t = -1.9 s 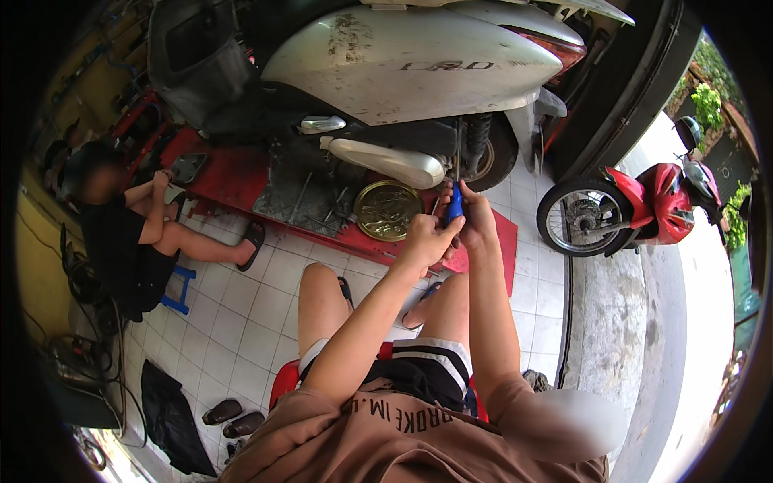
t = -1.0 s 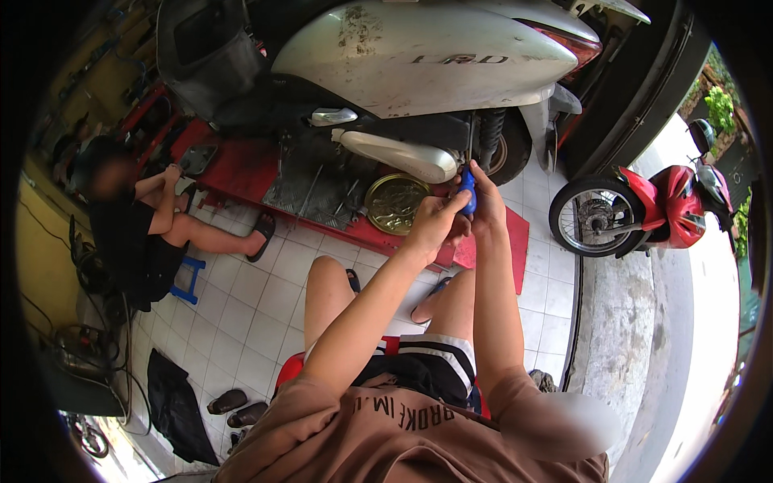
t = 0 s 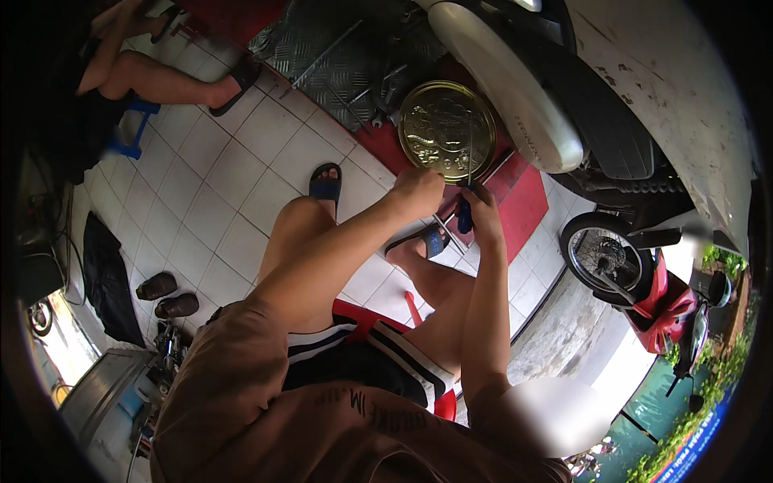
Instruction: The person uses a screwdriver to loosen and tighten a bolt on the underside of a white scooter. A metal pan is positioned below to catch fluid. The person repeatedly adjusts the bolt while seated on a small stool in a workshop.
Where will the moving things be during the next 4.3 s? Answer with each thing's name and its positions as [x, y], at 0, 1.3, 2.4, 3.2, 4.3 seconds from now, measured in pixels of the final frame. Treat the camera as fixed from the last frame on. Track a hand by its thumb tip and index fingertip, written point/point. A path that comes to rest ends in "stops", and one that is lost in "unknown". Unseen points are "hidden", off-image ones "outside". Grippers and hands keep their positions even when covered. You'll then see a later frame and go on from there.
right hand: [464, 190]/[458, 189] [467, 194]/[469, 192] [481, 193]/[480, 184] [468, 190]/[468, 181] [469, 193]/[470, 183]

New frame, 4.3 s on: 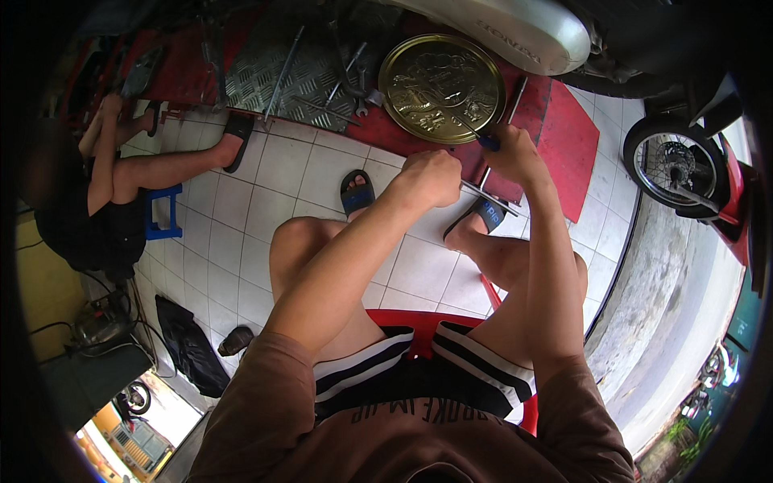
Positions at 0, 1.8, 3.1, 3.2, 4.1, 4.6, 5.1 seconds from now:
blue-handled screwdriver: [478, 134] [498, 125] [485, 119] stops
right hand: [488, 145]/[485, 133] [502, 135]/[497, 119] [495, 132]/[485, 110] [494, 132]/[483, 109] [493, 134]/[484, 118] stops

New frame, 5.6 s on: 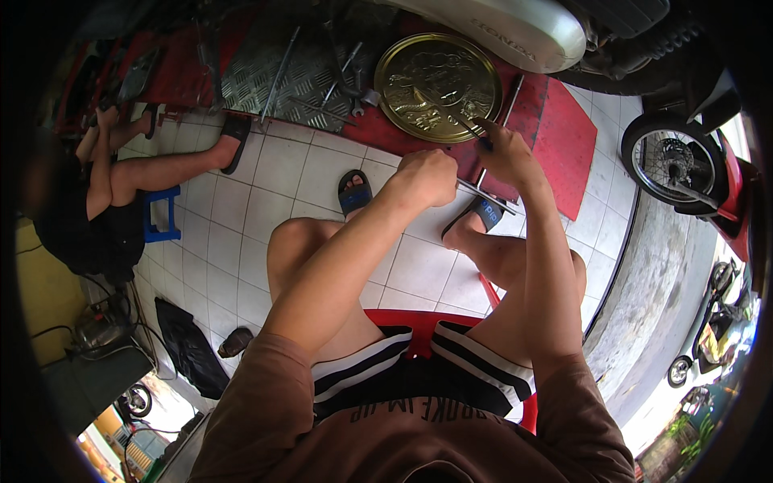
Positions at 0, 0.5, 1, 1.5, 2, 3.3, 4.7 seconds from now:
blue-handled screwdriver: [476, 135] [474, 138] [493, 130] [482, 124] [483, 136] [499, 132] [508, 121]
right hand: [483, 142]/[476, 118] [485, 147]/[469, 119] [500, 147]/[489, 117] [491, 135]/[479, 108] [493, 148]/[484, 132] [501, 140]/[497, 131] [511, 131]/[506, 107]

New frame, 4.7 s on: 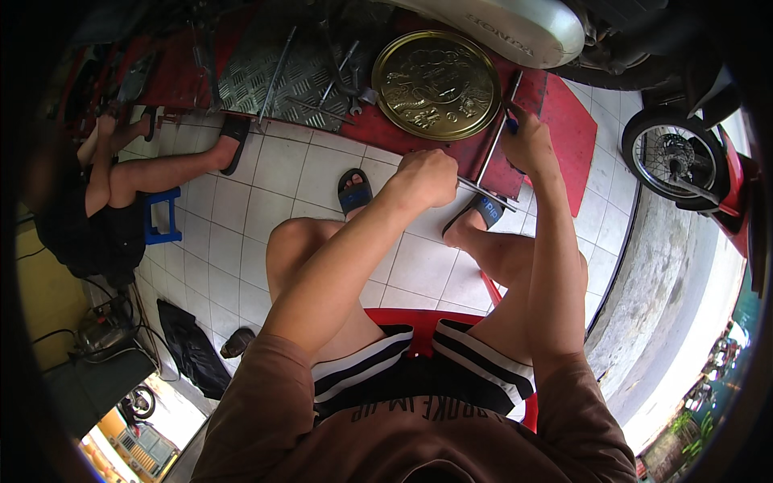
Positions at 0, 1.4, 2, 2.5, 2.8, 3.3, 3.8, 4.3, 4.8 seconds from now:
blue-handled screwdriver: [507, 117] [487, 120] [476, 133] [458, 144] [463, 138] [459, 145] [471, 129] [471, 129] [478, 130]
right hand: [510, 127]/[505, 103] [491, 128]/[482, 107] [485, 142]/[468, 117] [464, 150]/[450, 129] [470, 145]/[458, 123] [466, 153]/[446, 127] [478, 135]/[467, 113] [480, 142]/[471, 124] [485, 144]/[479, 133]

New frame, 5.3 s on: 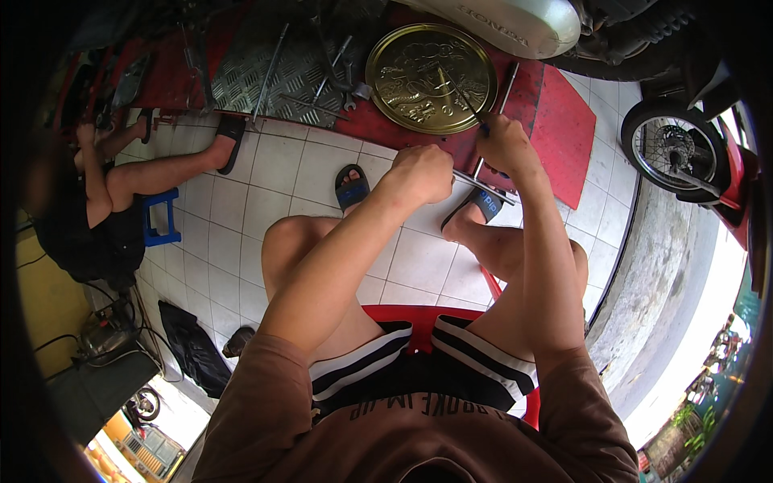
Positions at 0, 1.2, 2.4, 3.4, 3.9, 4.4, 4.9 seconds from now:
blue-handled screwdriver: [478, 120] [466, 91] [531, 148] [581, 150] [582, 152] [582, 152] [592, 158]
left hand: [448, 181]/[436, 173] [475, 149]/[471, 123] [499, 233]/[482, 220] [548, 245]/[546, 229] [546, 243]/[545, 228] [544, 242]/[555, 223] [544, 254]/[565, 254]
right hand: [483, 134]/[483, 131] [476, 127]/[471, 104] [565, 79]/[541, 87] [611, 72]/[569, 42] [613, 75]/[573, 46] [609, 72]/[573, 45] [615, 97]/[589, 109]

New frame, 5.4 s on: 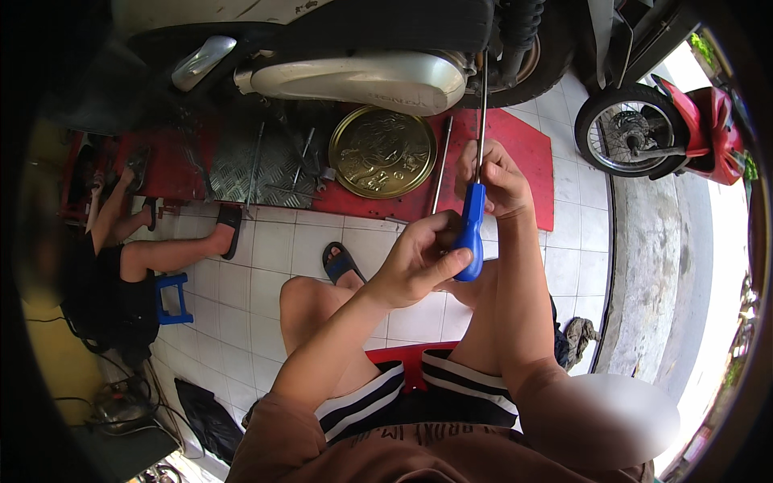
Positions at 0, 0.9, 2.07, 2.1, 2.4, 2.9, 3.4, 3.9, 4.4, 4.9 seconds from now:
blue-handled screwdriver: [478, 173] [486, 162] [485, 167] [485, 166] [483, 167] [493, 167] [481, 169] stops
left hand: [470, 254]/[472, 239] [440, 240]/[487, 271] [481, 247]/[462, 259] [487, 250]/[463, 260] [458, 241]/[477, 260] [487, 257]/[474, 270] [469, 248]/[455, 263] [475, 249]/[457, 266] [479, 255]/[464, 271] [459, 250]/[471, 266]
right hand: [495, 164]/[465, 177] [487, 129]/[471, 157] [484, 141]/[469, 155] [483, 140]/[468, 154] [509, 207]/[468, 195] [507, 195]/[464, 192] [481, 190]/[470, 193] [488, 196]/[462, 193] [498, 197]/[472, 191] [495, 198]/[458, 183]

